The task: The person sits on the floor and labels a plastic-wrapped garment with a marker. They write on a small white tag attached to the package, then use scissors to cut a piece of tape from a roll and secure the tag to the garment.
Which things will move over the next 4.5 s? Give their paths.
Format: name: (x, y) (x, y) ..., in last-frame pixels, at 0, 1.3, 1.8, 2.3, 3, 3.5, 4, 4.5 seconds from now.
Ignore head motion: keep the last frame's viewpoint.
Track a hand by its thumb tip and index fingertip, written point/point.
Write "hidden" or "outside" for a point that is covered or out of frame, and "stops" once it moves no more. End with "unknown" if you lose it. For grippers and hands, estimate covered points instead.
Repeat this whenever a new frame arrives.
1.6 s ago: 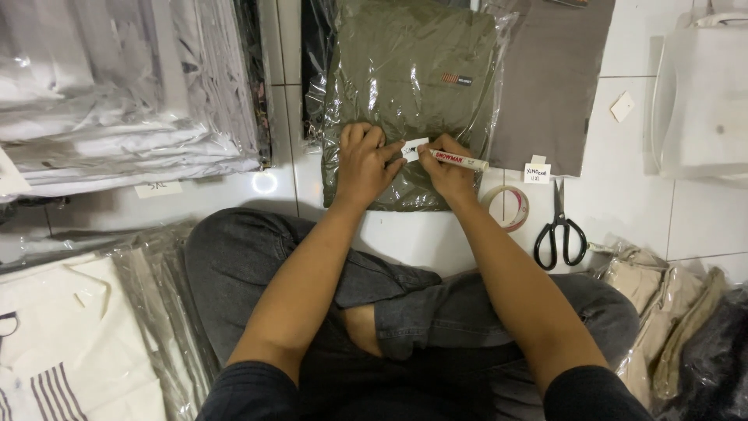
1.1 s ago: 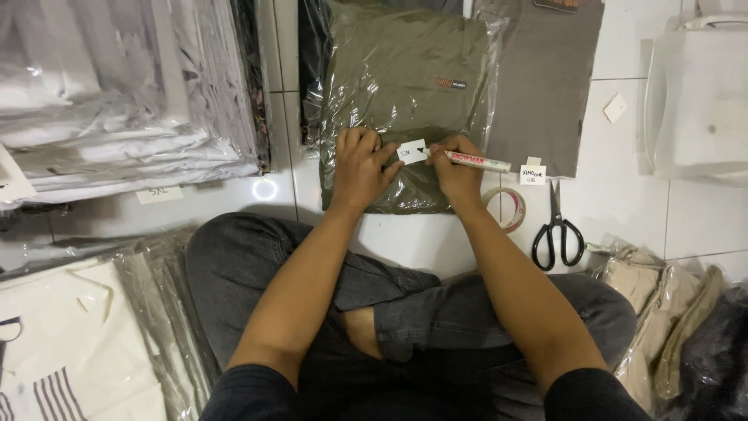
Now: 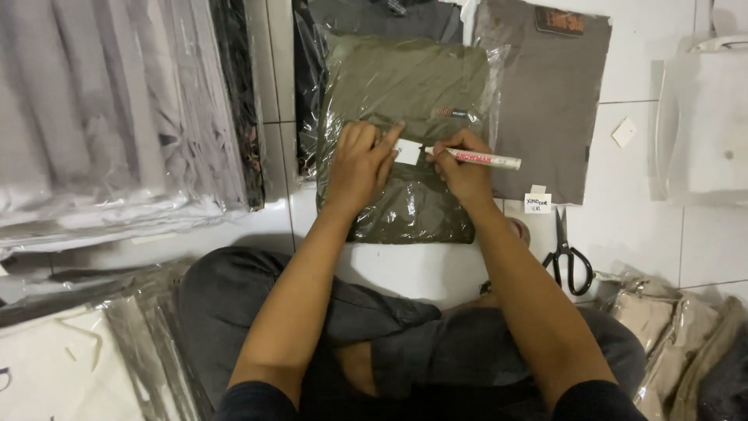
white marker with red lettering: (475, 158) (448, 156) (448, 156) (460, 159) (450, 155) stops
left hand: (395, 149)/(402, 127) (398, 163)/(397, 141) (398, 163)/(396, 142) (401, 163)/(392, 142) stops
right hand: (436, 148)/(441, 150) (413, 151)/(422, 155) (413, 150)/(422, 155) (422, 152)/(430, 158) (414, 149)/(425, 156) stops

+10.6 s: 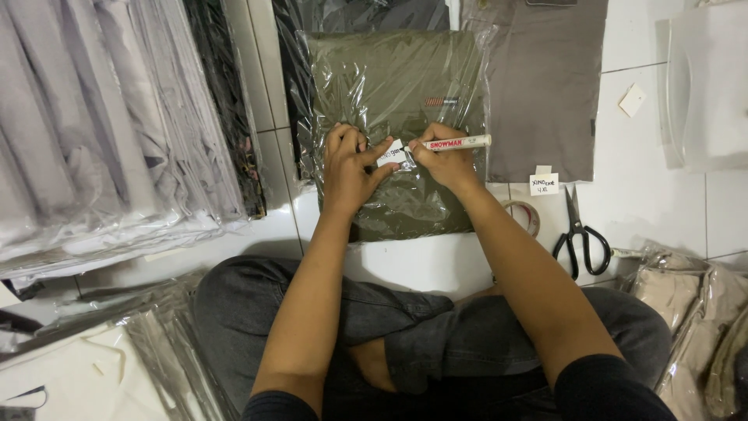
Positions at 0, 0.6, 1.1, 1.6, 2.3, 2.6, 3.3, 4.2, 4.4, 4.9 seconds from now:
white marker with red lettering: (450, 144) (448, 143) (449, 143) (450, 142) (475, 172) (497, 246) (468, 265) (533, 253) (568, 196) (545, 222)
small white paper tag: (392, 154) (391, 154) (390, 155) (390, 154) (412, 177) (445, 238) (424, 250) (388, 227) hidden hidden
left hand: (397, 167)/(390, 141) (396, 167)/(389, 140) (396, 168)/(389, 141) (396, 167)/(389, 140) (422, 185)/(413, 174) (442, 241)/(443, 241) (425, 242)/(419, 231) (388, 224)/(379, 236) (284, 206)/(284, 216) (296, 215)/(276, 227)
right hand: (410, 146)/(422, 150) (410, 145)/(422, 151) (410, 146)/(421, 150) (412, 144)/(420, 149) (424, 173)/(434, 147) (450, 241)/(456, 227) (424, 258)/(437, 242) (529, 224)/(511, 213) (576, 203)/(585, 192) (535, 227)/(555, 215)

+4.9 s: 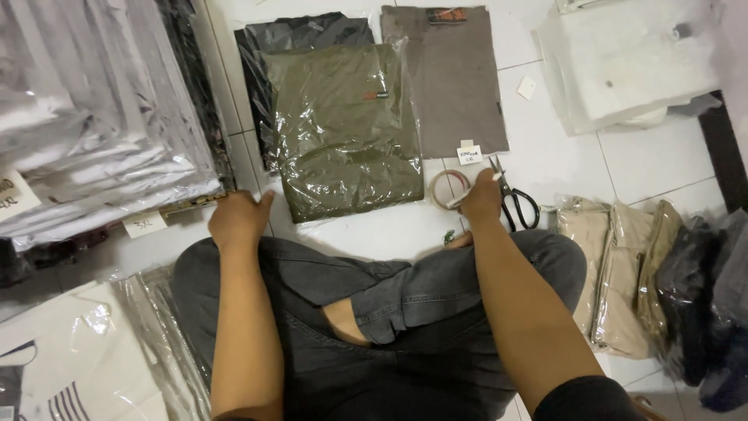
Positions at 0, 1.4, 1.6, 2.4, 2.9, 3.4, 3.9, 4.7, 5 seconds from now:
white marker with red lettering: (475, 191) (427, 185) (423, 189) (420, 188) (435, 176) (451, 167) (381, 176) (396, 165) (395, 167)
small white paper tag: hidden (389, 177) (386, 180) (392, 185) (406, 154) (415, 152) (360, 179) (377, 160) (380, 156)
olive green garment in plastic wrap: (345, 131) (345, 131) (345, 131) (345, 131) (345, 127) (368, 150) (391, 168) stops
left hand: (269, 194)/(253, 210) (370, 190)/(370, 189) (384, 196)/(371, 185) (387, 205)/(385, 202) (306, 166)/(269, 164) (369, 216)/(350, 197) (341, 186)/(337, 167) (329, 174)/(310, 169) (336, 190)/(333, 194)
right hand: (468, 196)/(480, 183) (392, 178)/(420, 173) (391, 182)/(415, 176) (391, 180)/(418, 174) (416, 162)/(433, 157) (431, 150)/(448, 146) (366, 173)/(375, 165) (387, 155)/(392, 154) (381, 162)/(390, 152)

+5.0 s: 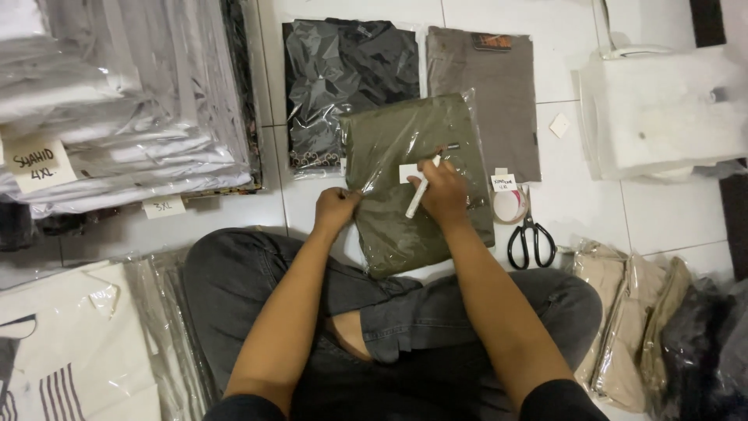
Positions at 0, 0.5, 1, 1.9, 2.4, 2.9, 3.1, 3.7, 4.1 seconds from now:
white marker with red lettering: (423, 186) (422, 193) (457, 186) outside (591, 390) (630, 406) (615, 398) (593, 383) (586, 377)
small white paper tag: (410, 173) (413, 179) (446, 169) (735, 376) (563, 354) (562, 346) (558, 344) (548, 340) (546, 338)
olive green garment in plastic wrap: (415, 184) (402, 181) (404, 188) (579, 350) (559, 353) (564, 349) (561, 349) (558, 335) (558, 335)
left hand: (357, 198)/(353, 201) (341, 173)/(341, 181) (374, 193)/(360, 188) (530, 345)/(507, 304) (511, 298)/(496, 258) (547, 349)/(555, 334) (544, 348)/(549, 330) (536, 344)/(535, 326) (530, 343)/(533, 327)
right hand: (409, 178)/(421, 171) (411, 183)/(421, 178) (450, 173)/(462, 168) outside (560, 354)/(588, 371) (618, 384)/(587, 355) (581, 365)/(574, 357) (545, 344)/(556, 347) (547, 338)/(554, 346)

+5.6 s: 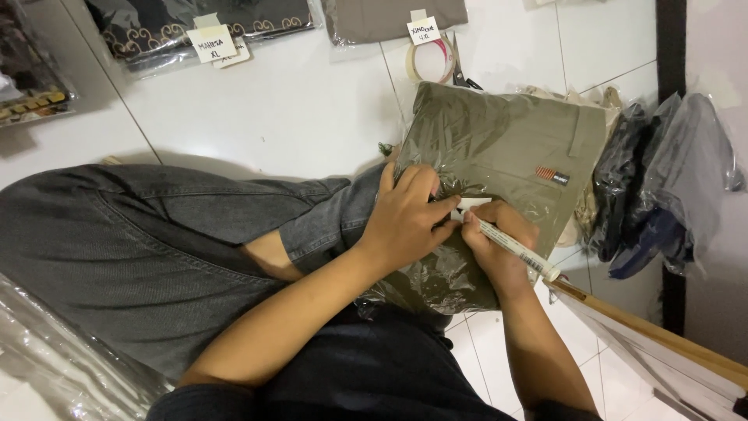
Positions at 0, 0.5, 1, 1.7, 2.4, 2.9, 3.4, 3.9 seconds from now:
white marker with red lettering: (508, 243) (543, 256) (528, 229) (537, 233) (527, 233) stops
right hand: (466, 207)/(475, 220) (487, 225)/(502, 218) (477, 206)/(488, 213) (481, 212)/(490, 214) (477, 211)/(488, 217) (475, 211)/(488, 225) (481, 208)/(490, 223) (478, 206)/(490, 219)

